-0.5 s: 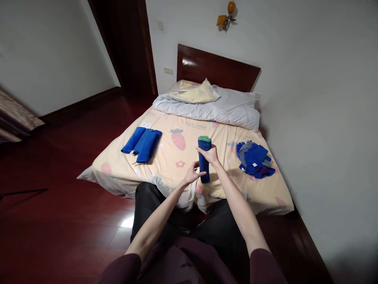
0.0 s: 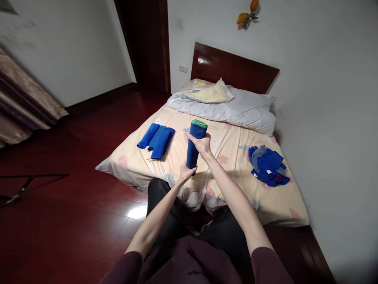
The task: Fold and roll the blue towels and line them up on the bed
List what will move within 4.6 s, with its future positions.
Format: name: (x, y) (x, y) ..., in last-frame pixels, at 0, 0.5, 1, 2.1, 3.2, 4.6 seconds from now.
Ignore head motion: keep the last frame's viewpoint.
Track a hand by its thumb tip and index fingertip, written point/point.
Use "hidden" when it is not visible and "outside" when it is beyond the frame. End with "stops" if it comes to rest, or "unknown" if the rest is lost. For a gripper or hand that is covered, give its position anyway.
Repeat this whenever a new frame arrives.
rolled blue towel with green edge: (194, 146) (160, 133) (137, 122) (143, 121) (170, 131) (170, 131)
left hand: (197, 167)/(193, 163) (170, 157)/(166, 154) (148, 148)/(145, 145) (156, 147)/(153, 143) (201, 183)/(205, 178) (220, 187)/(223, 180)
right hand: (186, 133)/(190, 136) (154, 124)/(159, 127) (131, 114)/(138, 118) (138, 119)/(144, 118) (201, 153)/(204, 145) (256, 172)/(252, 172)

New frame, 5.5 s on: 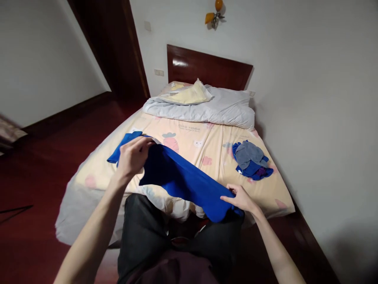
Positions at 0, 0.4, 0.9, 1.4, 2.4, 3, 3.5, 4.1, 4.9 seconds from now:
blue towel with white tag: (186, 181) (166, 173) (166, 185) (177, 173) (192, 179) (192, 163) (192, 173) (189, 175) (188, 176)
left hand: (151, 141)/(155, 143) (119, 137)/(121, 138) (103, 152)/(104, 154) (104, 143)/(111, 143) (136, 149)/(139, 149) (141, 171)/(146, 168) (141, 189)/(146, 188) (177, 171)/(178, 162) (181, 180)/(182, 172)
right hand: (220, 198)/(228, 197) (222, 194)/(218, 191) (225, 207)/(232, 207) (243, 171)/(243, 172) (250, 165)/(250, 168) (239, 182)/(238, 181) (237, 195)/(234, 193) (201, 177)/(199, 169) (201, 180)/(200, 174)

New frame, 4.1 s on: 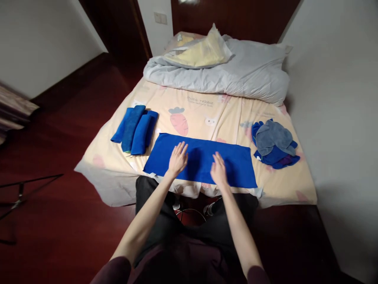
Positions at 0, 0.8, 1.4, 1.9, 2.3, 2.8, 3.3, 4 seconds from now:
blue towel with white tag: (200, 161) (199, 160) (203, 160) (209, 164) (207, 163) (201, 160) stops
left hand: (186, 156)/(188, 145) (192, 164)/(193, 155) (163, 158)/(159, 150) (210, 159)/(210, 151) (170, 143)/(166, 136) (169, 140)/(164, 134) stops
right hand: (214, 164)/(212, 155) (213, 165)/(213, 159) (237, 167)/(240, 160) (236, 167)/(240, 160) (236, 167)/(240, 159) (223, 159)/(225, 152) (204, 150)/(207, 143) (240, 150)/(245, 146)

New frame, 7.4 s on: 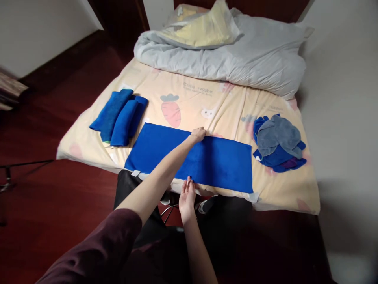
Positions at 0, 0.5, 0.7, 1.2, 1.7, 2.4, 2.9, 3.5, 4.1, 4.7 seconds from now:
blue towel with white tag: (194, 158) (194, 158) (196, 158) (201, 157) (193, 157) (186, 152) (186, 144) (185, 123) (187, 148) (187, 151)
left hand: (204, 136)/(205, 136) (204, 131)/(206, 129) (203, 129)/(206, 127) (201, 117)/(205, 119) (173, 111)/(179, 109) (119, 104)/(131, 104) (137, 96)/(141, 96) (139, 112)/(144, 111) (156, 167)/(158, 164) (158, 169)/(156, 164)
right hand: (192, 182)/(189, 179) (192, 184)/(190, 183) (192, 184)/(193, 184) (209, 189)/(212, 185) (234, 176)/(237, 168) (250, 163)/(257, 153) (235, 128)/(244, 124) (225, 143)/(223, 140) (206, 182)/(205, 179) (206, 181)/(211, 177)

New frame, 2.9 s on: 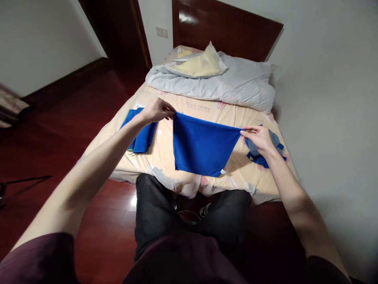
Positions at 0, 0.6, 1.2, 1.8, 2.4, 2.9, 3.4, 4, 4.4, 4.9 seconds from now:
blue towel with white tag: (203, 145) (201, 131) (197, 152) (197, 154) (197, 159) (195, 160) (196, 160) (196, 161) (196, 158) (196, 154)
left hand: (175, 114)/(175, 114) (173, 124)/(174, 123) (172, 169)/(172, 167) (174, 171)/(171, 167) (179, 163)/(175, 162) (183, 139)/(180, 141) (182, 135)/(182, 136) (186, 134)/(186, 134) (183, 131)/(182, 131) (185, 128)/(184, 129)
right hand: (237, 132)/(242, 130) (230, 143)/(228, 141) (214, 178)/(213, 177) (214, 178)/(217, 174) (213, 175)/(216, 172) (213, 148)/(215, 149) (215, 141)/(215, 145) (215, 142)/(215, 142) (214, 139)/(214, 139) (213, 134)/(213, 134)

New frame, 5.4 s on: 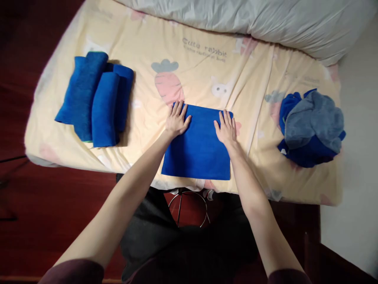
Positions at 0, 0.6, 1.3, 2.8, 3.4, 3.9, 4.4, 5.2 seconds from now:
left hand: (191, 116)/(187, 103) (182, 156)/(182, 142) (177, 161)/(174, 145) (162, 171)/(173, 164) (163, 160)/(167, 159) (163, 158)/(166, 158) stops
right hand: (216, 121)/(220, 111) (211, 158)/(214, 144) (217, 165)/(222, 152) (226, 178)/(219, 171) (230, 168)/(226, 164) (231, 169)/(229, 164) stops

